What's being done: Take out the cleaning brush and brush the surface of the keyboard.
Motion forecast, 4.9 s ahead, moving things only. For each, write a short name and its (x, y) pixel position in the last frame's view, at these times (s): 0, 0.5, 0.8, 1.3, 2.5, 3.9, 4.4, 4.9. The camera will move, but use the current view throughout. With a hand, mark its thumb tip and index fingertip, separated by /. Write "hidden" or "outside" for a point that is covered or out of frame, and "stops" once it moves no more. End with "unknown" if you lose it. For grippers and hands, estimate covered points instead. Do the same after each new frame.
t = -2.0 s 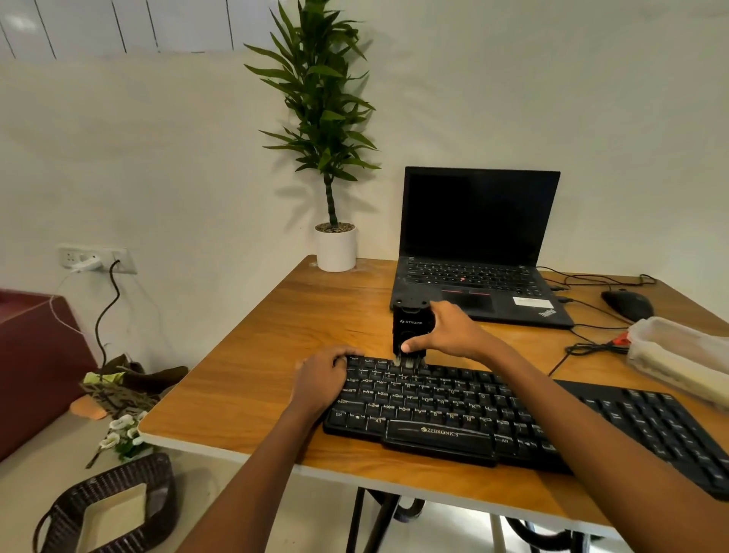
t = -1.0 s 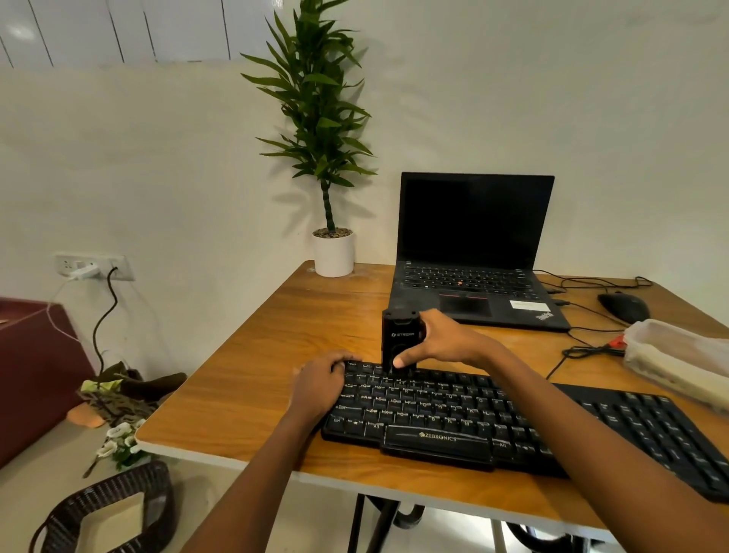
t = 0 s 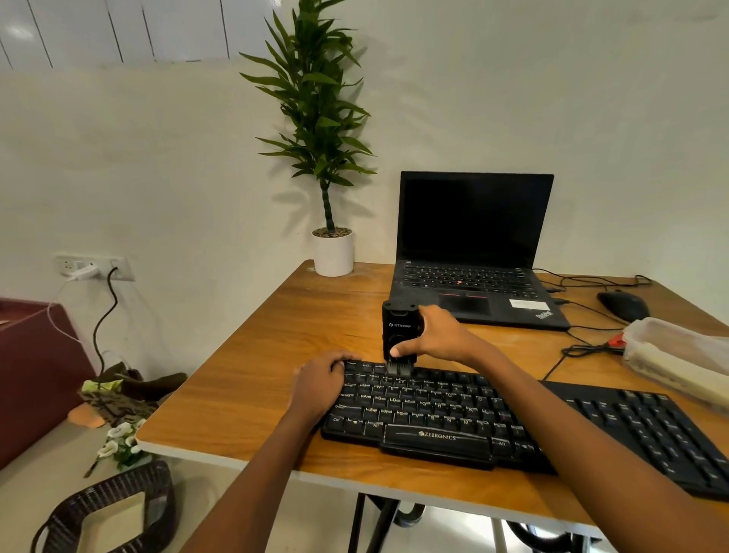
black keyboard cleaning brush: (400, 335) (397, 337) (397, 340) (391, 334) (386, 334) (369, 338) (366, 334) (356, 329)
left hand: (340, 359)/(361, 353) (340, 358)/(363, 352) (340, 358)/(363, 353) (339, 357)/(362, 352) (341, 358)/(365, 354) (339, 356)/(347, 335) (340, 358)/(349, 342) (339, 358)/(344, 337)
right hand: (391, 354)/(393, 320) (390, 358)/(391, 325) (389, 359)/(389, 328) (380, 355)/(385, 323) (378, 354)/(380, 324) (362, 357)/(366, 329) (357, 356)/(360, 328) (348, 350)/(351, 320)

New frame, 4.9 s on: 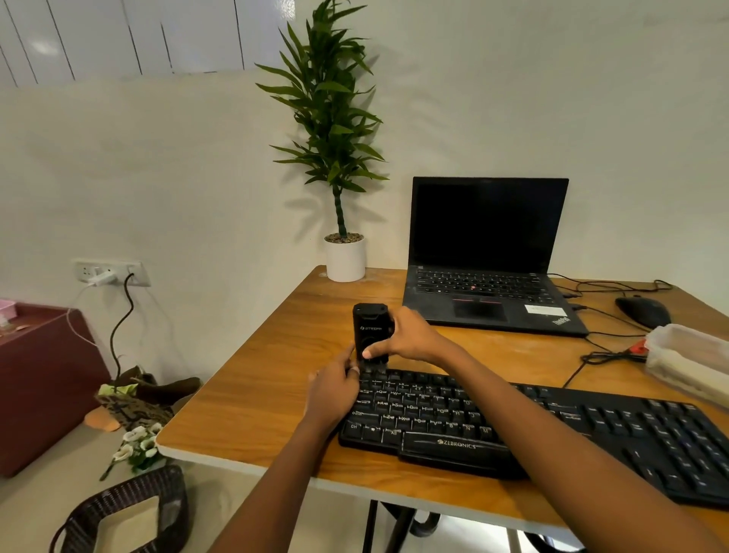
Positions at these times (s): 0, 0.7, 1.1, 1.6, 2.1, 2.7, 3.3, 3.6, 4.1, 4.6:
black keyboard cleaning brush: (371, 336) (423, 344) (391, 334) (501, 347) (612, 348) (693, 411) (597, 374) (590, 375) (587, 383) (574, 376)
left hand: (354, 364)/(359, 343) (355, 365)/(343, 330) (357, 365)/(348, 330) (357, 368)/(372, 360) (360, 360)/(360, 348) (574, 470)/(554, 434) (578, 466)/(540, 428) (581, 470)/(544, 432) stops
right hand: (364, 357)/(367, 326) (423, 367)/(417, 341) (379, 353)/(384, 328) (499, 370)/(492, 340) (593, 366)/(600, 333) (655, 395)/(674, 383) (571, 361)/(583, 369) (560, 367)/(573, 370) (553, 378)/(567, 369) (546, 375)/(561, 361)

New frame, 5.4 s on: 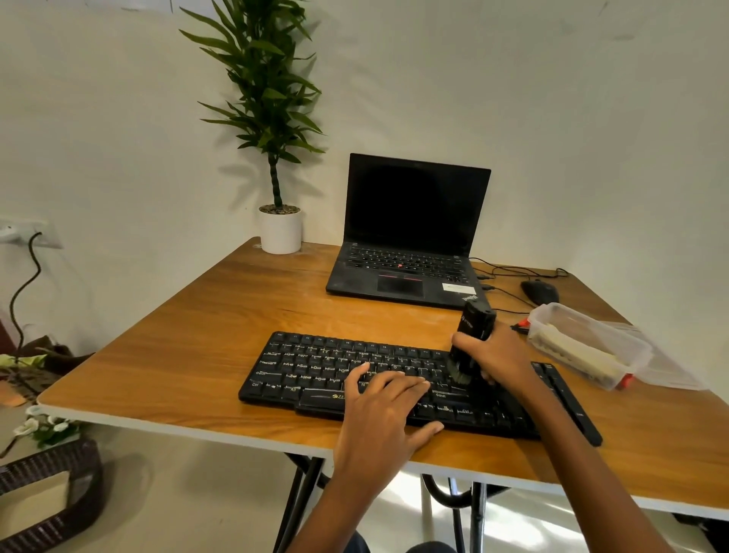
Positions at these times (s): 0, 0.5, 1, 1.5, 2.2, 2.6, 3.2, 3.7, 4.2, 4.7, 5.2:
black keyboard cleaning brush: (470, 340) (472, 345) (476, 348) (468, 344) (484, 353) (487, 359) (493, 364) (475, 343) (477, 363) (448, 360) (459, 360)
left hand: (447, 421)/(430, 390) (447, 420)/(428, 388) (447, 421)/(429, 389) (447, 420)/(428, 388) (447, 419)/(432, 395) (445, 418)/(434, 403) stops
right hand: (448, 336)/(461, 338) (445, 343)/(456, 343) (455, 338)/(463, 342) (447, 330)/(458, 337) (459, 343)/(467, 348) (463, 350)/(471, 355) (467, 354)/(475, 363) (454, 334)/(462, 343) (451, 356)/(461, 361) (441, 381)/(444, 349) (446, 386)/(441, 356)

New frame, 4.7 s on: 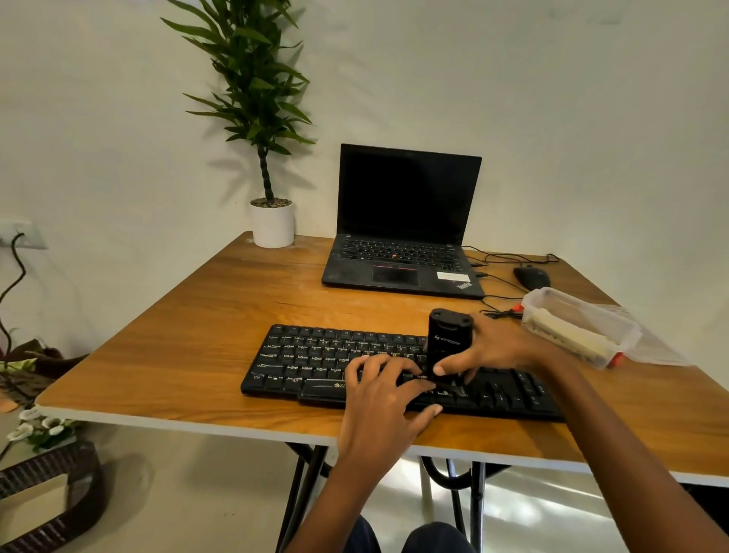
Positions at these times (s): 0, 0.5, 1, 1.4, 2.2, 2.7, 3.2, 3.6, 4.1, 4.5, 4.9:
black keyboard cleaning brush: (448, 347) (458, 346) (452, 348) (452, 346) (460, 345) (463, 347) (470, 365) (470, 373) (483, 367) (460, 356) (467, 350)
right hand: (442, 367)/(444, 336) (447, 372)/(441, 343) (446, 373)/(428, 347) (448, 372)/(430, 344) (452, 372)/(443, 342) (457, 373)/(443, 349) (443, 376)/(456, 365) (442, 377)/(458, 374) (457, 372)/(470, 357) (449, 383)/(444, 358) (450, 377)/(451, 349)

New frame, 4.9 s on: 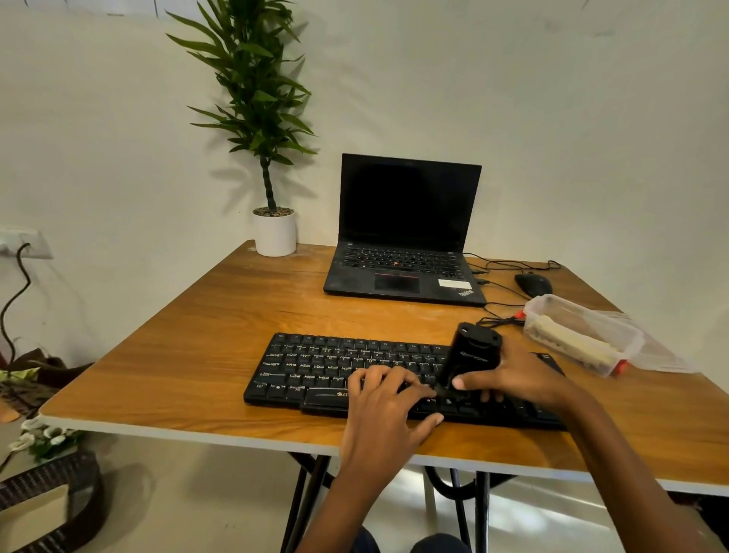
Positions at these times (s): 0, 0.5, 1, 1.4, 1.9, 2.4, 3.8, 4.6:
black keyboard cleaning brush: (469, 358) (480, 353) (461, 340) (454, 349) (451, 341) (451, 340) (441, 332) (441, 321)
right hand: (452, 385)/(453, 357) (458, 375)/(464, 345) (436, 350)/(452, 348) (429, 347)/(446, 348) (426, 346)/(442, 349) (428, 341)/(443, 346) (417, 336)/(430, 339) (417, 326)/(430, 332)

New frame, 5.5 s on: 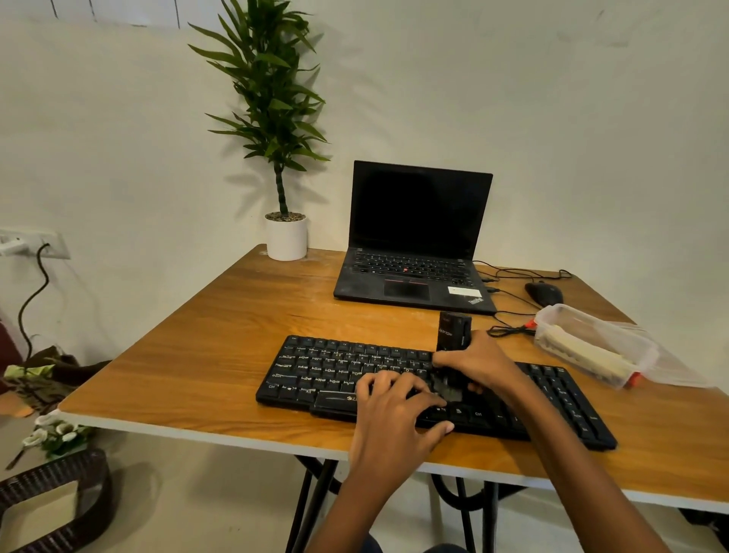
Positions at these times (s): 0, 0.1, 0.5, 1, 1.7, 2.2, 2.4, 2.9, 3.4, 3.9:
black keyboard cleaning brush: (452, 351) (457, 343) (462, 344) (461, 339) (472, 330) (457, 338) (442, 334) (434, 330) (413, 328) (404, 328)
left hand: (461, 422)/(448, 404) (461, 422)/(448, 405) (462, 422)/(448, 405) (460, 421)/(448, 404) (443, 412)/(436, 389) (280, 337)/(291, 330) (284, 338)/(292, 327) stops
right hand: (429, 357)/(442, 359) (433, 347)/(448, 347) (437, 349)/(449, 345) (436, 343)/(447, 338) (447, 329)/(461, 315) (443, 345)/(444, 329) (436, 352)/(435, 340) (432, 350)/(427, 342) (410, 347)/(410, 337) (394, 345)/(397, 331)

